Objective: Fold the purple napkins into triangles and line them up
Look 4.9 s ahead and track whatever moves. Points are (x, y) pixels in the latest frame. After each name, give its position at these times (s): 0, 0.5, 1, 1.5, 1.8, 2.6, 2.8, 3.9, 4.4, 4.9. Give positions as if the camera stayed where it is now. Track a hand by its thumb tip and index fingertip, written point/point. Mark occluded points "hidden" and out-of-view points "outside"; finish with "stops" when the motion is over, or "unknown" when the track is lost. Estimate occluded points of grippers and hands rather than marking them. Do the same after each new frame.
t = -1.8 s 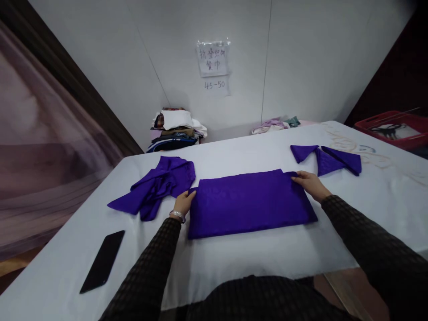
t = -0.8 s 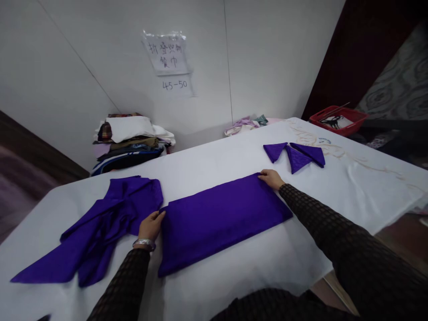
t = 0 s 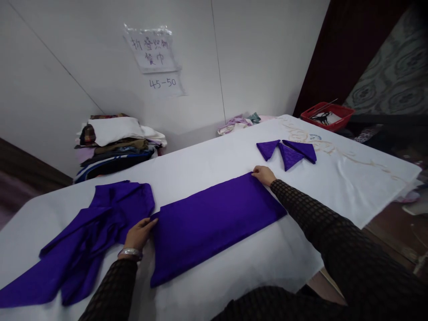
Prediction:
purple cloth napkin: (215, 221) (216, 221) (215, 221) (229, 214) (231, 213) (233, 212) (233, 212) (220, 199) (217, 209) (234, 235)
left hand: (158, 220)/(154, 222) (158, 220)/(155, 222) (159, 220)/(157, 222) (170, 208)/(170, 210) (172, 209)/(171, 209) (186, 220)/(184, 223) (177, 212)/(178, 214) (146, 201)/(143, 203) (34, 262)/(30, 261) (152, 230)/(155, 229)

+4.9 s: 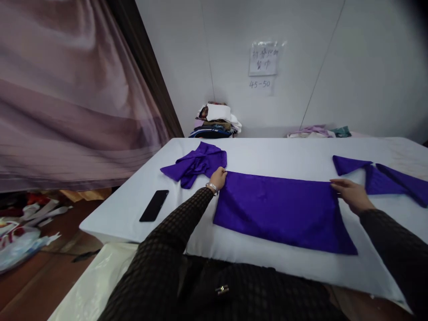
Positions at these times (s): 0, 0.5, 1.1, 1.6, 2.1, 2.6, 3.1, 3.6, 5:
purple cloth napkin: (277, 209) (278, 199) (275, 195) (271, 194) (271, 195) (264, 193) stops
right hand: (331, 185)/(330, 183) (321, 183)/(320, 181) (232, 188)/(234, 178) (236, 186)/(240, 176) (255, 192)/(256, 180) (292, 193)/(296, 183) (324, 182)/(326, 183) (319, 181)/(317, 183) (315, 184)/(312, 184)

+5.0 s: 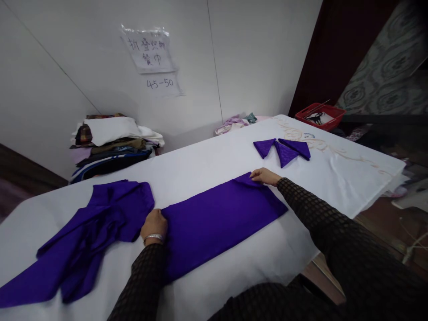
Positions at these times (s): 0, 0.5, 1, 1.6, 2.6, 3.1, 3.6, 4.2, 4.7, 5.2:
left hand: (160, 212)/(163, 215) (160, 212)/(163, 214) (161, 211)/(163, 212) (166, 207)/(163, 205) (212, 246)/(201, 227) (207, 240)/(197, 224) (202, 212)/(189, 203) (201, 203)/(192, 193) (185, 208)/(179, 198) (169, 233)/(175, 222)
right hand: (253, 179)/(251, 179) (251, 176)/(249, 171) (251, 171)/(252, 172) (243, 179)/(242, 170) (229, 253)/(220, 228) (275, 214)/(271, 197) (220, 209)/(218, 193) (222, 203)/(219, 188) (227, 192)/(225, 179) unknown

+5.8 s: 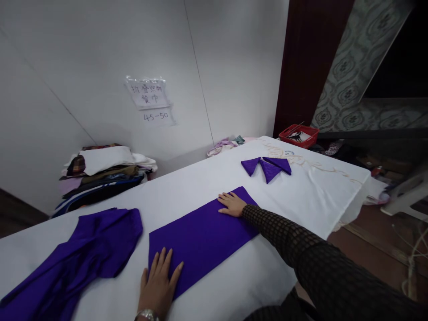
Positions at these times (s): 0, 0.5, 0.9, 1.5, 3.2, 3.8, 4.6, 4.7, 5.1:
left hand: (166, 280)/(179, 263) (178, 266)/(174, 249) (178, 267)/(173, 250) (182, 263)/(173, 249) (167, 276)/(156, 263) (178, 268)/(171, 255) (192, 230)/(185, 221) unknown
right hand: (218, 212)/(216, 200) (203, 227)/(203, 211) (217, 241)/(215, 224) (220, 261)/(217, 235) unknown

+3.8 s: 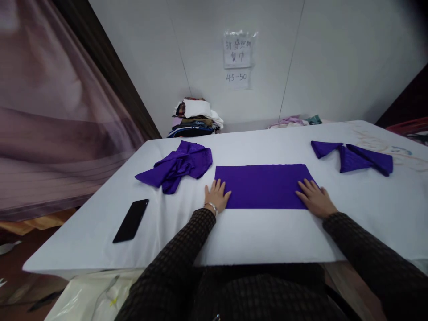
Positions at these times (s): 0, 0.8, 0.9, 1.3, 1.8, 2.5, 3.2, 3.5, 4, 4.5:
left hand: (231, 191)/(226, 182) (244, 175)/(239, 167) unknown
right hand: (298, 195)/(294, 187) (262, 173)/(262, 165) (278, 169)/(280, 163) (274, 175)/(277, 166) (302, 188)/(303, 178) (308, 189)/(310, 180) (263, 197)/(265, 185) (324, 196)/(325, 188) (260, 190)/(259, 180) (337, 205)/(334, 192)

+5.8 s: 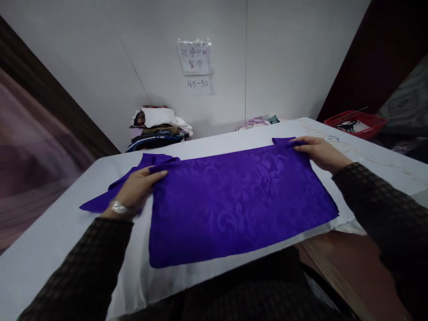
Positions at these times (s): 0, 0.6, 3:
purple cloth napkin: (239, 202) (234, 193) (235, 195)
left hand: (171, 173)/(171, 171) (215, 184)/(213, 175) (195, 184)/(187, 181)
right hand: (293, 150)/(289, 145) (225, 183)/(222, 173) unknown

